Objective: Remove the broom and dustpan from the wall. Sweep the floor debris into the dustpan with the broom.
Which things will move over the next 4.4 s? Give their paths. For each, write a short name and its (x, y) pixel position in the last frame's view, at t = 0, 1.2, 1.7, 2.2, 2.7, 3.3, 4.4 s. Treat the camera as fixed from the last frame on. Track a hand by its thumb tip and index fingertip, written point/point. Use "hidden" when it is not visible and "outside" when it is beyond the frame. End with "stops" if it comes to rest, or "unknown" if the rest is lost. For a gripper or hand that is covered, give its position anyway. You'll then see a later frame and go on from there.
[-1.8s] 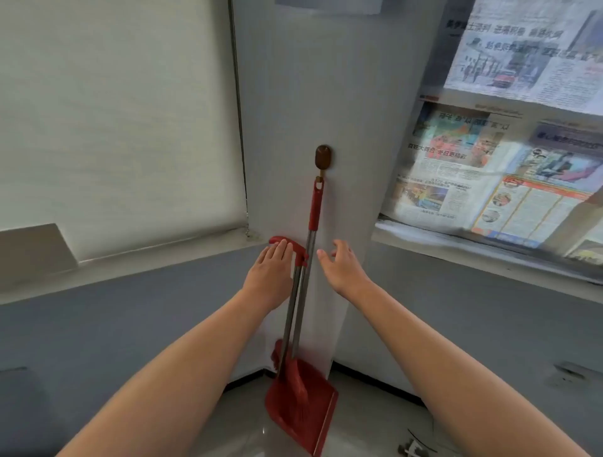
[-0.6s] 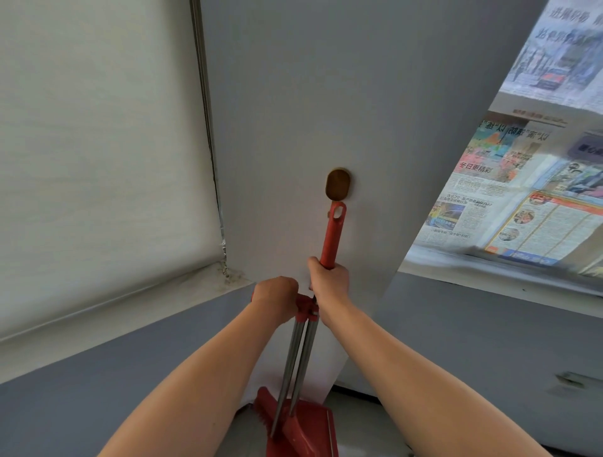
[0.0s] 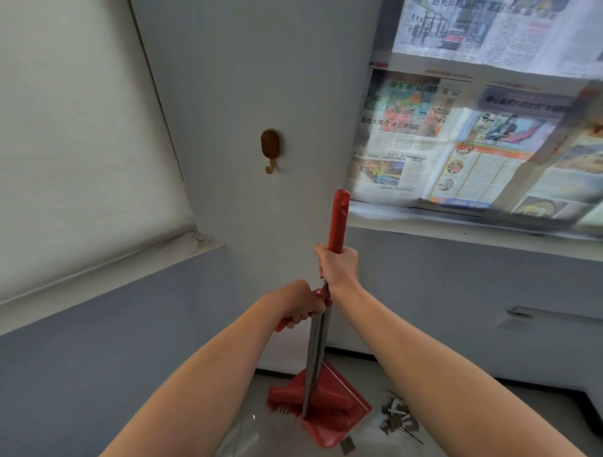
red broom with metal handle: (325, 320) outside outside outside outside outside outside
red long-handled dustpan: (322, 405) outside outside outside outside outside outside
left hand: (315, 313)/(310, 313) outside outside outside outside outside outside
right hand: (316, 250)/(322, 255) (474, 448)/outside outside outside outside outside outside

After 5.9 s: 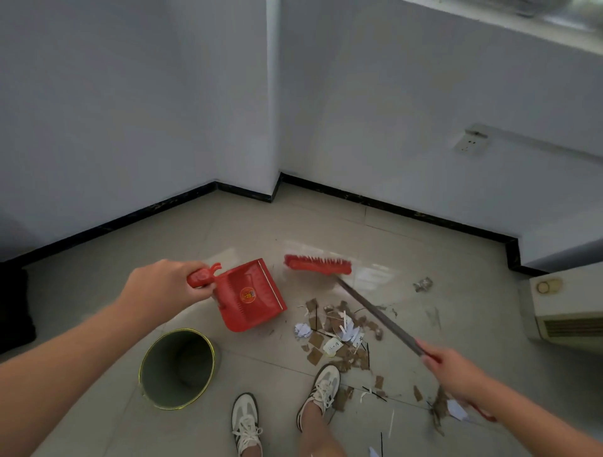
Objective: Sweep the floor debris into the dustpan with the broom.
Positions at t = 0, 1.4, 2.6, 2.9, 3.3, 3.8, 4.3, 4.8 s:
red broom with metal handle: (369, 307) (416, 323) (412, 387) (422, 424) outside outside outside outside
red long-handled dustpan: (247, 295) (303, 286) (350, 273) (337, 303) (407, 344) (513, 414) (534, 406) (476, 393)
paper and cardboard scraps: (339, 337) (339, 337) (345, 350) (326, 372) stops
left hand: (217, 283)/(205, 282) (299, 275)/(292, 268) (347, 260)/(340, 254) (339, 278)/(330, 271) (409, 331)/(405, 318) (495, 396)/(493, 379) (521, 385)/(513, 368) (475, 368)/(470, 354)
right hand: (418, 352)/(404, 336) (495, 417)/(486, 395) outside outside outside outside outside outside

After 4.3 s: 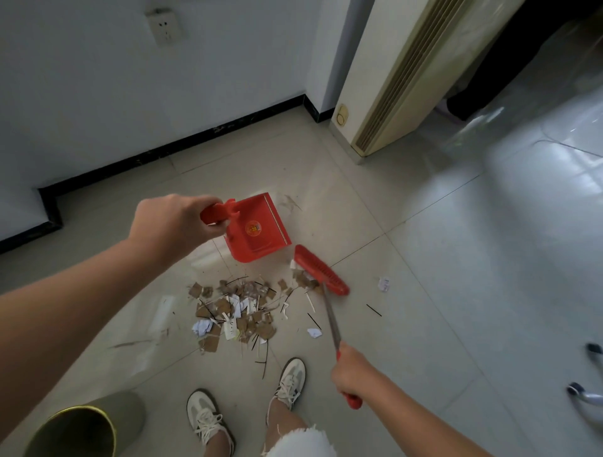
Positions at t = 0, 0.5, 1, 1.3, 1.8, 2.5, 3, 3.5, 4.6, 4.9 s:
red broom with metal handle: (330, 311) (288, 352) (436, 332) (430, 332) (325, 401) outside outside outside (121, 373) (199, 351)
red long-handled dustpan: (253, 227) (177, 262) (285, 290) (317, 293) (235, 339) outside outside outside outside outside
paper and cardboard scraps: (236, 312) (236, 312) (236, 312) (236, 312) (236, 312) (236, 312) (236, 312) (147, 449) (159, 369) (200, 345)
left hand: (229, 221)/(220, 212) (153, 244)/(147, 236) (254, 276)/(248, 264) (286, 285)/(282, 272) (199, 330)/(194, 315) outside outside outside outside outside
right hand: (349, 371)/(335, 354) (336, 442)/(316, 414) (451, 380)/(448, 370) (435, 382)/(431, 372) outside/(333, 454) outside outside outside (196, 369)/(177, 358) (287, 338)/(267, 326)

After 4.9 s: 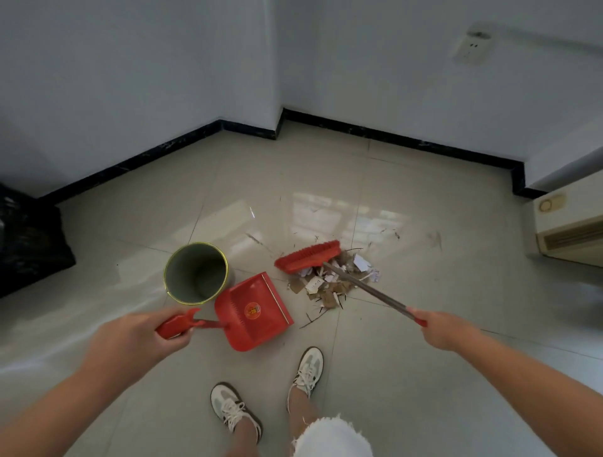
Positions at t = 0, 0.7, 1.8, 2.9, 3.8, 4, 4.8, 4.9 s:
red broom with metal handle: (349, 278) (310, 295) (363, 254) (384, 267) (363, 269) (360, 268) (322, 279) (339, 285)
red long-handled dustpan: (253, 311) (211, 377) (256, 323) (251, 265) (252, 243) (249, 245) (263, 256) (261, 256)
paper and cardboard scraps: (330, 278) (336, 279) (336, 279) (336, 279) (336, 279) (336, 279) (299, 282) (297, 278)
left hand: (187, 342)/(189, 320) (142, 403)/(149, 385) (202, 360)/(202, 347) (241, 263)/(232, 257) (235, 231)/(230, 227) (245, 238)/(239, 233) (252, 247)/(247, 246) (241, 246)/(237, 244)
right hand: (427, 325)/(409, 305) (404, 315)/(380, 301) (473, 235)/(443, 228) (412, 318)/(404, 307) (388, 315)/(382, 304) (384, 317)/(377, 306) (361, 329)/(357, 312) (376, 337)/(373, 317)

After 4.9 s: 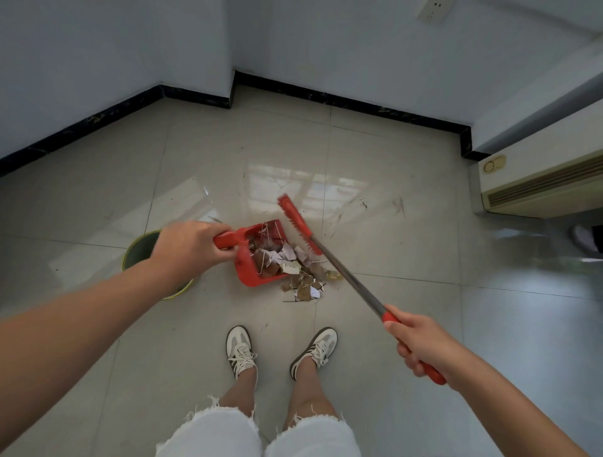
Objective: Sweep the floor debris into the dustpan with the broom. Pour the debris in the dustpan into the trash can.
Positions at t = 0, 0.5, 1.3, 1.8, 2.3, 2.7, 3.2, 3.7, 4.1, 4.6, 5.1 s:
red broom with metal handle: (344, 272) (348, 288) (301, 298) (276, 303) (286, 321) (338, 304) (389, 348) (379, 380) (334, 444) outside outside
red long-handled dustpan: (260, 253) (233, 277) (226, 287) (214, 300) (207, 302) (225, 334) (286, 432) outside outside outside outside
paper and cardboard scraps: (287, 266) (264, 279) (236, 291) (229, 297) (213, 309) (239, 322) (285, 368) outside outside outside outside
left hand: (237, 246)/(229, 243) (209, 275)/(200, 269) (189, 290)/(183, 284) (189, 311)/(188, 301) (177, 301)/(174, 294) (174, 339)/(167, 334) outside outside outside outside outside
right hand: (389, 321)/(381, 301) (365, 334)/(357, 327) (359, 350)/(349, 329) (317, 353)/(309, 344) (347, 375)/(337, 345) (392, 348)/(380, 330) (424, 365)/(439, 375) (418, 396)/(433, 411) (378, 453)/outside outside outside

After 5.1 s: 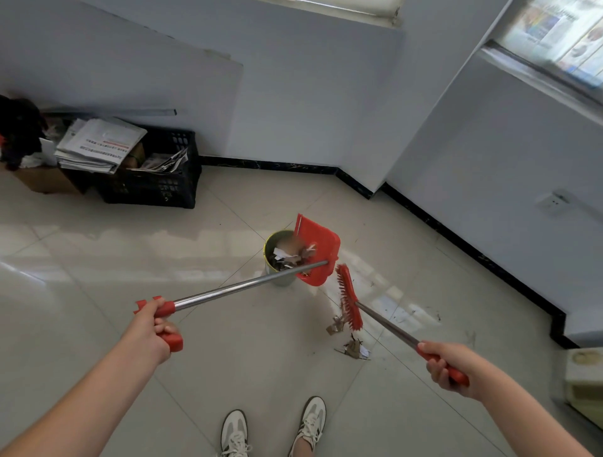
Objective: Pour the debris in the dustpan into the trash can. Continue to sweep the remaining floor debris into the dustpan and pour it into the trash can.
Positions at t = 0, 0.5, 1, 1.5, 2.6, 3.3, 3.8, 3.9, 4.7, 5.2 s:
red broom with metal handle: (382, 320) (385, 314) (406, 309) (456, 331) (358, 243) (412, 327) (422, 339) (406, 331) (392, 298) (492, 298)
red long-handled dustpan: (315, 252) (307, 243) (342, 239) (403, 299) (359, 252) (345, 255) (347, 262) (345, 263) (337, 263) (399, 258)
left hand: (165, 301)/(159, 306) (192, 340)/(190, 353) (198, 341)/(199, 361) (312, 249)/(306, 252) (347, 254)/(340, 253) (333, 254)/(329, 254) (345, 261)/(337, 258) (341, 260)/(334, 258) (323, 249)/(319, 249) (389, 245)/(381, 243)
right hand: (419, 349)/(420, 352) (419, 339)/(424, 346) (439, 350)/(444, 352) (485, 376)/(477, 362) (385, 279)/(376, 269) (467, 397)/(455, 369) (415, 385)/(413, 372) (397, 374)/(395, 359) (418, 372)/(412, 343) (504, 331)/(502, 325)

